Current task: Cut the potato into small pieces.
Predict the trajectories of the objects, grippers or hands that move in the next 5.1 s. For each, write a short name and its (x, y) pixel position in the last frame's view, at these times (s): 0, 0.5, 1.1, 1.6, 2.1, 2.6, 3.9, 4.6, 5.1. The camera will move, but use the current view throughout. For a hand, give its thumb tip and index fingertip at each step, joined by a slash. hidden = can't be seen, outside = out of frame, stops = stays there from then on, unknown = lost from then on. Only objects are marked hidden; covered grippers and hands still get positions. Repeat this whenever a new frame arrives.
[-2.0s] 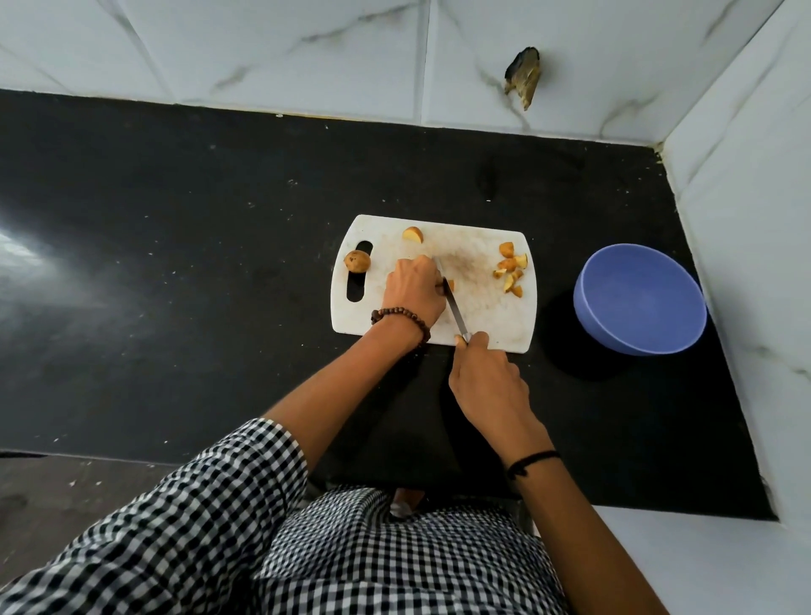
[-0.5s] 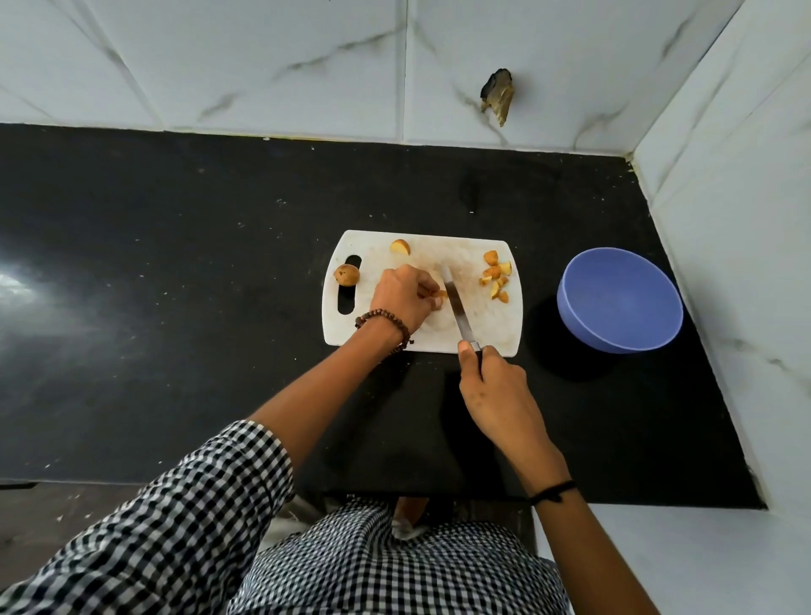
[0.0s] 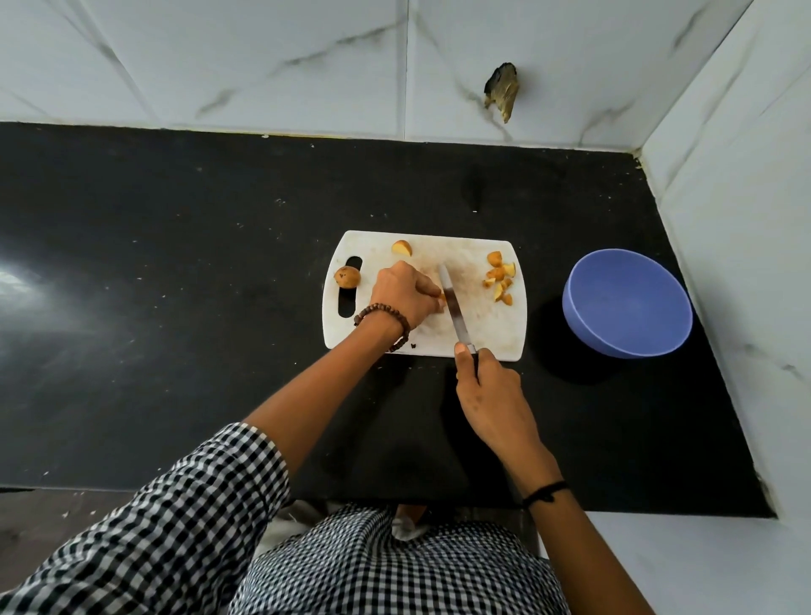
black-handled kitchen knife: (459, 318) (452, 315) (460, 334) (489, 324) (458, 240) (518, 233) (469, 268) (441, 310) (437, 309)
small potato wedge: (440, 301) (442, 297) (443, 299) (441, 301) (446, 298) (495, 287) hidden hidden hidden
potato chunk with skin: (402, 249) (402, 249) (402, 249) (402, 249) (402, 249) (402, 249) (431, 300) stops
left hand: (441, 302)/(439, 292) (442, 296)/(440, 292) (438, 299)/(436, 291) (414, 303)/(423, 284) (437, 301)/(438, 294) (484, 294)/(488, 281) (429, 300)/(429, 285) (425, 301)/(427, 294) (425, 303)/(428, 297)
right hand: (459, 344)/(460, 370) (447, 342)/(457, 362) (462, 362)/(469, 381) (477, 357)/(498, 381) (453, 305)/(462, 282) (499, 300)/(516, 278) (449, 296)/(458, 310) (440, 335)/(448, 356) (434, 339)/(444, 356)

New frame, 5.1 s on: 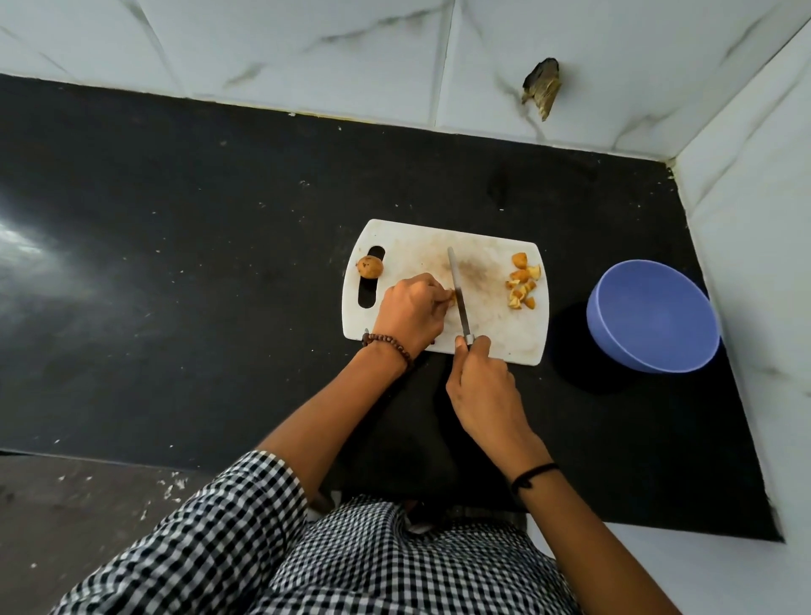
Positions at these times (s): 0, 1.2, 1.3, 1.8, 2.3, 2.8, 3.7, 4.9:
black-handled kitchen knife: (461, 308) (465, 337) (466, 340) (479, 353) (485, 266) (460, 219) (473, 295) (446, 320)
thick potato slice: hidden hidden hidden hidden (454, 300) (454, 268) (446, 252) (446, 252)
left hand: (447, 300)/(450, 294) (442, 299)/(447, 293) (443, 297)/(447, 291) (441, 296)/(451, 284) (438, 298)/(440, 284) (441, 299)/(433, 284) (448, 311)/(444, 289) (432, 299)/(432, 294)
right hand: (456, 338)/(464, 355) (466, 375)/(475, 385) (469, 380)/(477, 390) (481, 386)/(486, 410) (458, 315)/(480, 310) (454, 266)/(470, 256) (468, 319)/(469, 346) (445, 343)/(457, 365)

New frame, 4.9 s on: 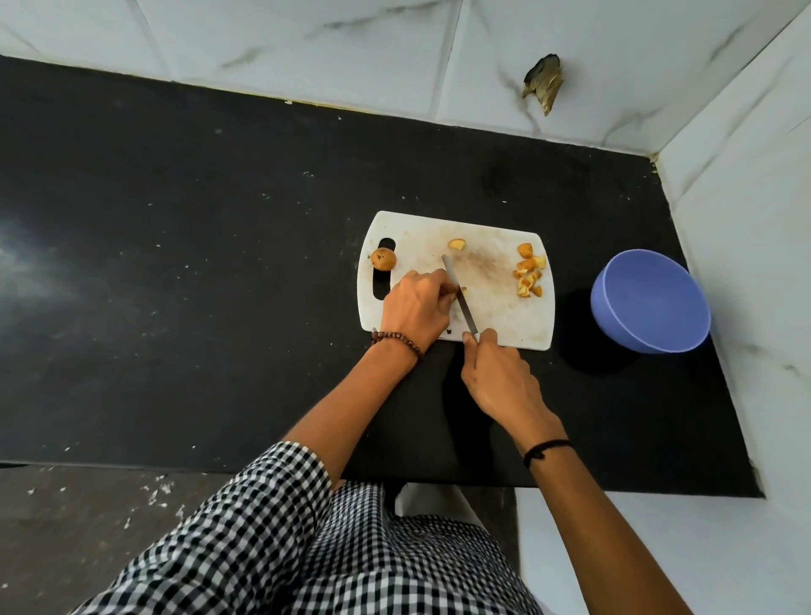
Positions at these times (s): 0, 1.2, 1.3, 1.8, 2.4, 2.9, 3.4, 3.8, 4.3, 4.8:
black-handled kitchen knife: (465, 309) (502, 321) (504, 320) (503, 322) (486, 315) (489, 314) (485, 301) (489, 329) (503, 335) (505, 244)
potato chunk with skin: (457, 290) (462, 298) (465, 298) (471, 295) (471, 298) (475, 296) (476, 297) (476, 291) stops
left hand: (448, 290)/(447, 285) (462, 292)/(467, 281) (468, 291)/(467, 281) (469, 301)/(469, 286) (470, 298)/(473, 287) (472, 295)/(476, 287) (473, 298)/(476, 286) (471, 294)/(472, 286) (462, 310)/(459, 276) (458, 308)/(454, 285)
right hand: (465, 332)/(475, 353) (501, 347)/(501, 377) (503, 346)/(503, 376) (502, 345)/(496, 375) (483, 335)/(478, 361) (481, 333)/(478, 358) (478, 318)/(476, 344) (485, 355)/(484, 381) (497, 361)/(499, 391) (484, 303)/(503, 285)

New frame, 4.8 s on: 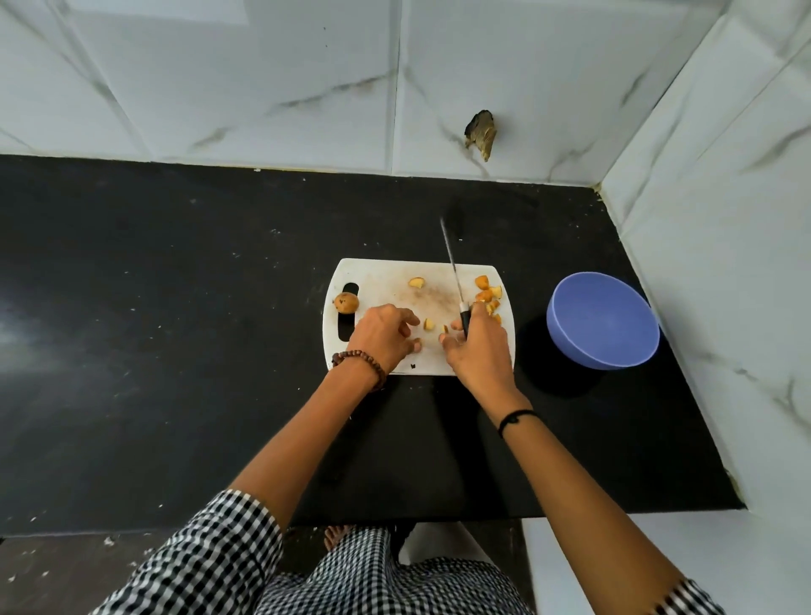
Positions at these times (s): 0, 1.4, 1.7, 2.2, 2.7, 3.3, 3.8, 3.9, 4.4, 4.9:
black-handled kitchen knife: (456, 278) (473, 253) (466, 253) (446, 280) (447, 293) (444, 316) (444, 321) (443, 320) (436, 331) (431, 337)
thick potato slice: (416, 283) (420, 281) (422, 283) (422, 319) (415, 316) (420, 321) (419, 329) stops
left hand: (419, 342)/(415, 320) (423, 288)/(415, 268) (425, 272)/(417, 266) (424, 318)/(427, 310) (410, 319)/(416, 297) (416, 326)/(422, 305) (419, 328)/(426, 310) (421, 332)/(424, 323) (412, 325)/(417, 318) (410, 322)/(419, 319)
right hand: (442, 334)/(459, 316) (478, 296)/(482, 286) (470, 296)/(476, 285) (443, 319)/(451, 310) (437, 332)/(449, 331) (427, 355)/(438, 358) (426, 361)/(438, 366) (425, 361)/(438, 366) (432, 349)/(431, 371) (426, 357)/(433, 378)

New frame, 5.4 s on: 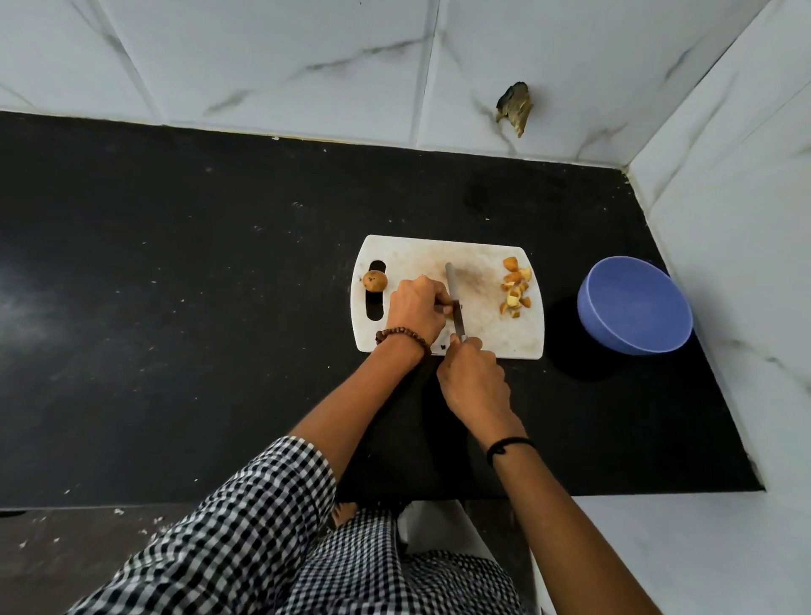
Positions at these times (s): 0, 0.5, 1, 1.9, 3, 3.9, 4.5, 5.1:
black-handled kitchen knife: (457, 314) (464, 358) (483, 350) (494, 323) (476, 316) (480, 347) (470, 334) (489, 335)
thick potato slice: (450, 311) (453, 309) (443, 304) (461, 306) (461, 297) (464, 301) (451, 308) (454, 304)
left hand: (440, 305)/(447, 304) (445, 305)/(447, 304) (432, 305)/(441, 295) (462, 306)/(466, 297) (458, 295)/(464, 293) (459, 296)/(464, 292) (452, 314)/(447, 299) (456, 306)/(453, 297)
right hand: (453, 337)/(462, 351) (461, 388)/(466, 406) (482, 379)/(484, 403) (493, 349)/(492, 376) (467, 337)/(470, 359) (475, 376)/(479, 394) (468, 354)/(473, 379) (486, 358)/(486, 381)

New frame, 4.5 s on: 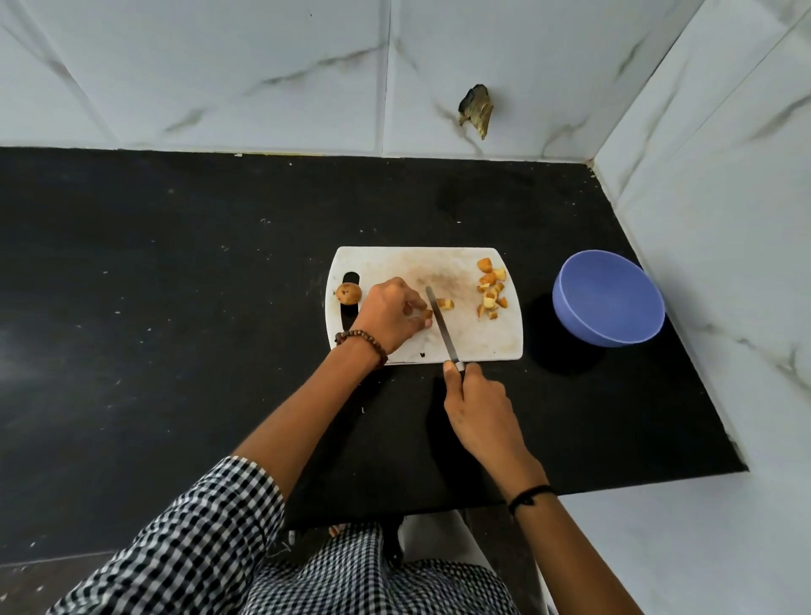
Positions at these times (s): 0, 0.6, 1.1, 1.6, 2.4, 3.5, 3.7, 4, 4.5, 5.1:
black-handled kitchen knife: (447, 339) (467, 338) (462, 326) (460, 326) (444, 325) (441, 322) (443, 328) (444, 344) (460, 345) (436, 338)
thick potato slice: (427, 313) (430, 309) (432, 307) (433, 304) (431, 305) (432, 300) (432, 302) (430, 300) (425, 301) (451, 312)
left hand: (429, 319)/(423, 305) (432, 312)/(428, 303) (431, 306)/(428, 304) (434, 302)/(438, 290) (427, 303)/(429, 302) (428, 296)/(428, 295) (430, 298)/(430, 296) (427, 296)/(428, 296) (421, 302)/(425, 299) (396, 300)/(403, 287)
right hand: (446, 360)/(454, 384) (465, 362)/(468, 385) (460, 351)/(461, 374) (459, 350)/(458, 374) (441, 347)/(438, 375) (433, 343)/(440, 369) (434, 351)/(442, 374) (438, 369)/(444, 392) (456, 369)/(459, 399) (437, 363)/(445, 388)

